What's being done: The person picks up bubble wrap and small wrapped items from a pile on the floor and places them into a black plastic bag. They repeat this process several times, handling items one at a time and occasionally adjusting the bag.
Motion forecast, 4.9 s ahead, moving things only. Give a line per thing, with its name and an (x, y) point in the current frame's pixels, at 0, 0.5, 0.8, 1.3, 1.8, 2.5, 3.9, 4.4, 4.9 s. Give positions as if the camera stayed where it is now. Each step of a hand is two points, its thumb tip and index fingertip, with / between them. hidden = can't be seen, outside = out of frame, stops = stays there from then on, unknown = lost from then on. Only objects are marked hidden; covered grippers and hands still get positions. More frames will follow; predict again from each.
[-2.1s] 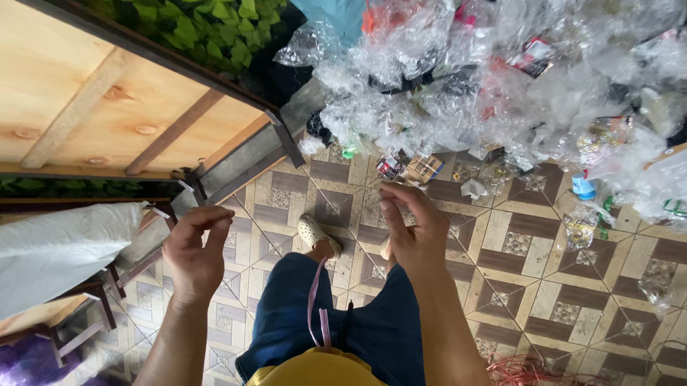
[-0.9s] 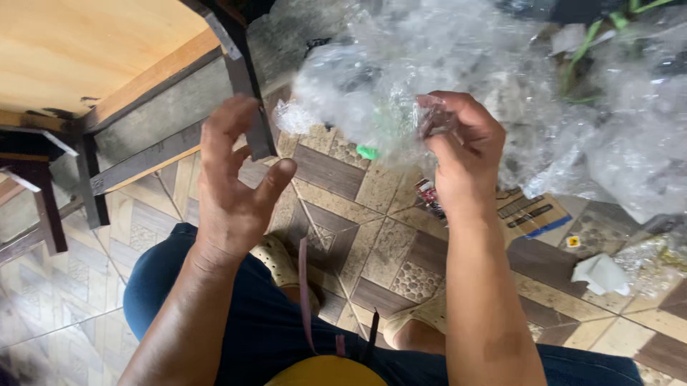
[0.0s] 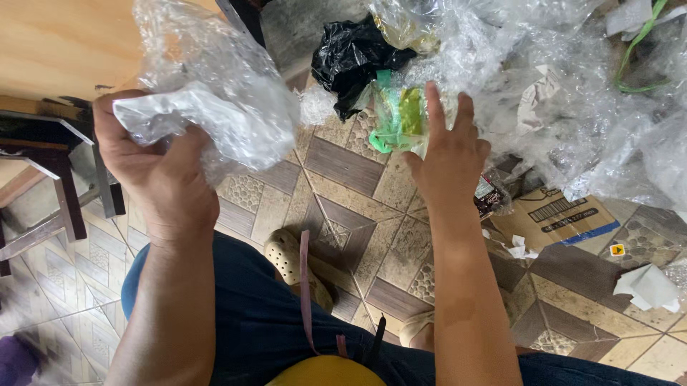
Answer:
clear plastic wrap with white label: (215, 102) (230, 116) (242, 134) (254, 120) (354, 184) hidden hidden hidden hidden
green and yellow plastic wrapper: (397, 116) (397, 116) (416, 152) (393, 133) (398, 302) hidden hidden hidden hidden
left hand: (193, 136)/(151, 101) (205, 142)/(164, 119) (202, 151)/(156, 137) (220, 147)/(198, 125) (353, 201)/(366, 152) unknown
right hand: (408, 156)/(430, 95) (391, 164)/(352, 131) (425, 167)/(398, 140) (395, 143)/(396, 112) (365, 198)/(374, 169) unknown

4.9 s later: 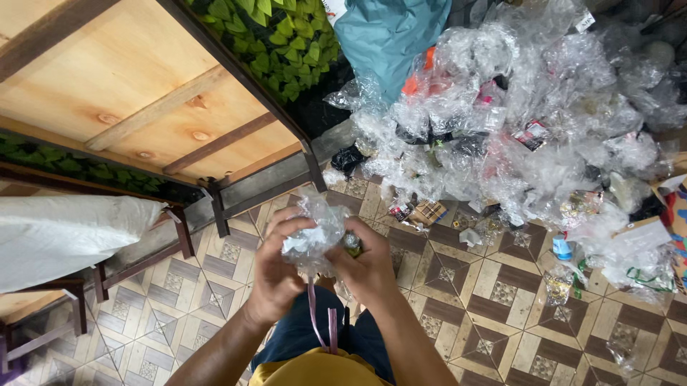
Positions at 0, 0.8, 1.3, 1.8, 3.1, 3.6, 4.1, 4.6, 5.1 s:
clear plastic wrap with white label: (313, 234) (196, 282) (89, 335) (26, 374) outside outside outside outside outside
green and yellow plastic wrapper: (352, 243) (374, 258) (239, 307) (168, 322) outside outside outside outside outside
left hand: (315, 276)/(311, 232) (212, 283)/(171, 251) (108, 342)/(24, 314) (56, 367)/(5, 343) outside outside outside outside outside
right hand: (325, 247)/(327, 234) (357, 247)/(371, 219) (228, 300)/(258, 263) (159, 302)/(148, 275) outside outside outside outside outside

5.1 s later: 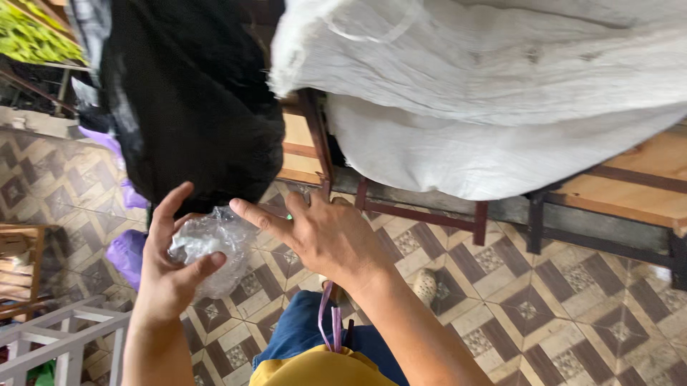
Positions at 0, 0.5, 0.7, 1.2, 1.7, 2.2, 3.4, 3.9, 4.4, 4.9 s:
clear plastic wrap with white label: (211, 249) (189, 242) (164, 151) hidden hidden hidden hidden hidden hidden hidden
green and yellow plastic wrapper: (289, 218) hidden hidden hidden (239, 234) hidden hidden hidden hidden hidden
large black plastic bag: (193, 107) (244, 128) (253, 167) (234, 140) (246, 133) (287, 151) (217, 147) (217, 147) (217, 147) hidden
left hand: (221, 257)/(188, 190) (187, 257)/(196, 196) (188, 164)/(126, 126) (274, 195)/(276, 170) (198, 176)/(202, 165) (192, 183)/(192, 184) (303, 228)/(300, 204) (407, 274)/(416, 264) (453, 267)/(462, 268) (604, 280)/(626, 282)
right hand: (295, 213)/(233, 198) (285, 202)/(280, 182) (311, 214)/(303, 185) (317, 215)/(294, 170) (238, 199)/(253, 153) (244, 130)/(234, 95) (377, 288)/(397, 273) outside outside outside

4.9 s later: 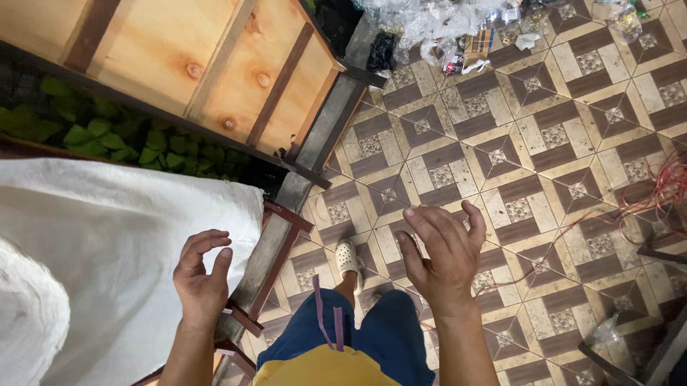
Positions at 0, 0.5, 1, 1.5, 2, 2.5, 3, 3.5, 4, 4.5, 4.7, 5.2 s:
dark red snack wrapper: (452, 63) (452, 63) (452, 63) (452, 63) (452, 63) (452, 63) (452, 63) (452, 63) (452, 63) (443, 86) (440, 86) (418, 59)
crumpled clear bubble wrap wad: hidden hidden hidden hidden hidden hidden hidden hidden (431, 37) (431, 37) (431, 37) (424, 61)
left hand: (229, 251)/(226, 242) (260, 151)/(255, 137) (323, 70)/(318, 53) (379, 1)/outside outside outside outside outside (409, 60)/(408, 55) (411, 72)/(410, 67) (419, 69)/(416, 64) (417, 62)/(414, 59)
right hand: (397, 229)/(406, 212) (439, 131)/(449, 111) (506, 22)/outside outside outside outside outside outside (445, 71)/(436, 55) (444, 90)/(436, 90) (441, 92)/(440, 91) (419, 59)/(417, 51)

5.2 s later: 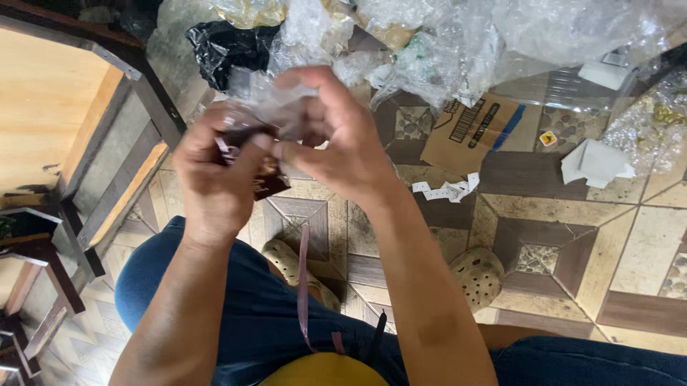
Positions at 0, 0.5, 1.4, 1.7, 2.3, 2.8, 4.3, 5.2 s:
dark red snack wrapper: (252, 155) (137, 179) (217, 131) (246, 150) outside hidden hidden hidden
crumpled clear bubble wrap wad: (352, 98) (345, 111) (422, 195) (417, 142) hidden hidden hidden hidden
left hand: (273, 138)/(254, 122) (123, 173)/(111, 150) (193, 111)/(189, 93) (231, 105)/(234, 102) outside unknown
right hand: (272, 147)/(288, 83) (361, 163)/(331, 152) (431, 180)/(427, 163) (434, 135)/(453, 110) unknown

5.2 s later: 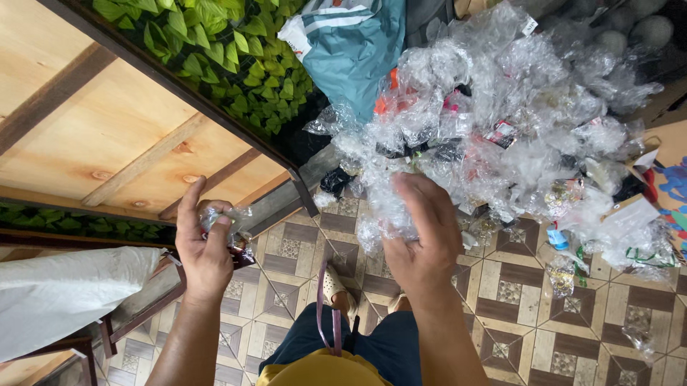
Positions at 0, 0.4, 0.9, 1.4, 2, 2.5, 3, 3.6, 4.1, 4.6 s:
dark red snack wrapper: (231, 236) (211, 238) (245, 252) (263, 286) (186, 344) (119, 382) outside outside outside outside
crumpled clear bubble wrap wad: (389, 212) (426, 213) (419, 205) (419, 213) (305, 257) (232, 286) (181, 292) (82, 355) outside outside
left hand: (224, 220)/(209, 188) (201, 226)/(156, 189) (229, 236)/(222, 214) (254, 273)/(229, 247) (177, 330)/(146, 309) (103, 374)/(36, 369) outside outside outside outside
right hand: (388, 212)/(394, 173) (409, 215)/(487, 174) (413, 213)/(427, 170) (405, 216)/(466, 157) (297, 260)/(311, 207) (228, 294)/(274, 228) (191, 290)/(144, 264) (87, 355)/(67, 304) outside outside

